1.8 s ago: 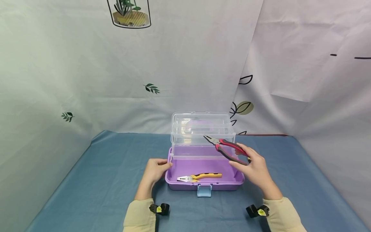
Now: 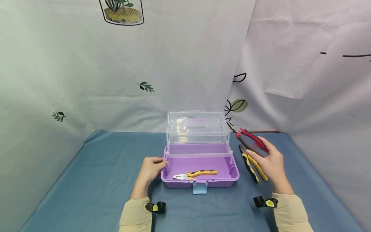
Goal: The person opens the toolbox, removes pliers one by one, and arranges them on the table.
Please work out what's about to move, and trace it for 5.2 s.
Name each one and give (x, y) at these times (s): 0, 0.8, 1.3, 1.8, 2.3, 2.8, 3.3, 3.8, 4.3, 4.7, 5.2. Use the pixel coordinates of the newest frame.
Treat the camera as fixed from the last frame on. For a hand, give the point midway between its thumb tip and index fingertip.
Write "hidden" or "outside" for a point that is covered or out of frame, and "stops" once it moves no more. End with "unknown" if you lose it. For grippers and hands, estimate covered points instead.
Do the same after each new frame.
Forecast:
red and black pliers: (246, 137) (255, 138) (258, 140) (260, 143) (262, 145) (263, 147) (263, 150) (263, 153) (263, 155) stops
right hand: (251, 145) (261, 145) (263, 146) (266, 148) (268, 150) (269, 152) (269, 156) (269, 159) (269, 160) stops

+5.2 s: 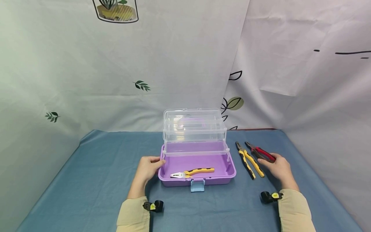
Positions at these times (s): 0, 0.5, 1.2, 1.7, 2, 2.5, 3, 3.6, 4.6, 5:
right hand: (265, 159) (265, 161) (266, 161) (265, 163) (265, 162) (263, 160) (261, 158) (256, 158) (246, 156) (241, 156)

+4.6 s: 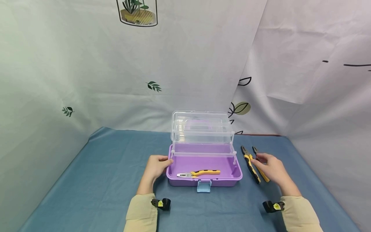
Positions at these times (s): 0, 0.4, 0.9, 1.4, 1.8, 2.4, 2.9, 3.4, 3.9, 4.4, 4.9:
right hand: (253, 160) (248, 159) (243, 160) (237, 160) (233, 161) (227, 165) (219, 169) (214, 171) (211, 174) stops

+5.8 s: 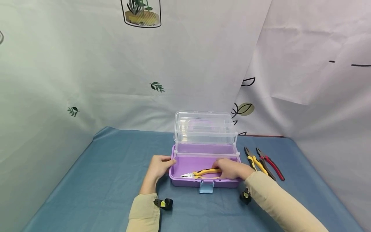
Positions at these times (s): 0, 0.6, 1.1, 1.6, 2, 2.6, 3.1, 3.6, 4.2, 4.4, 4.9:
yellow and black pliers: (202, 174) (201, 175) (201, 173) (201, 175) (202, 174) (206, 170) (207, 167) (207, 167) (210, 163) (212, 162) (218, 160)
right hand: (213, 177) (213, 179) (208, 175) (209, 178) (208, 175) (212, 171) (213, 170) (213, 170) (218, 168) (220, 168) (227, 167)

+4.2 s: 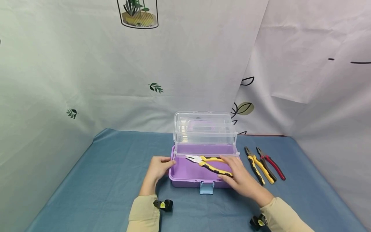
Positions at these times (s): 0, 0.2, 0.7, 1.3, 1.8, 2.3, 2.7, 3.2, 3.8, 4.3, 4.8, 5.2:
yellow and black pliers: (209, 163) (211, 162) (217, 160) (226, 159) (233, 157) (240, 156) (247, 156) (253, 156) (259, 156) (264, 158) (270, 157) (275, 157)
right hand: (218, 168) (220, 168) (226, 167) (235, 166) (243, 165) (249, 165) (256, 165) (262, 166) (267, 166) (273, 167) (280, 168) (284, 167)

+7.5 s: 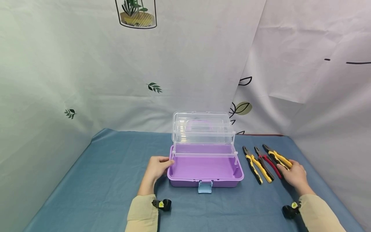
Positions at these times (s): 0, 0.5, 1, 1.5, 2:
right hand: (286, 164) (285, 164) (285, 165) (280, 166) (279, 167)

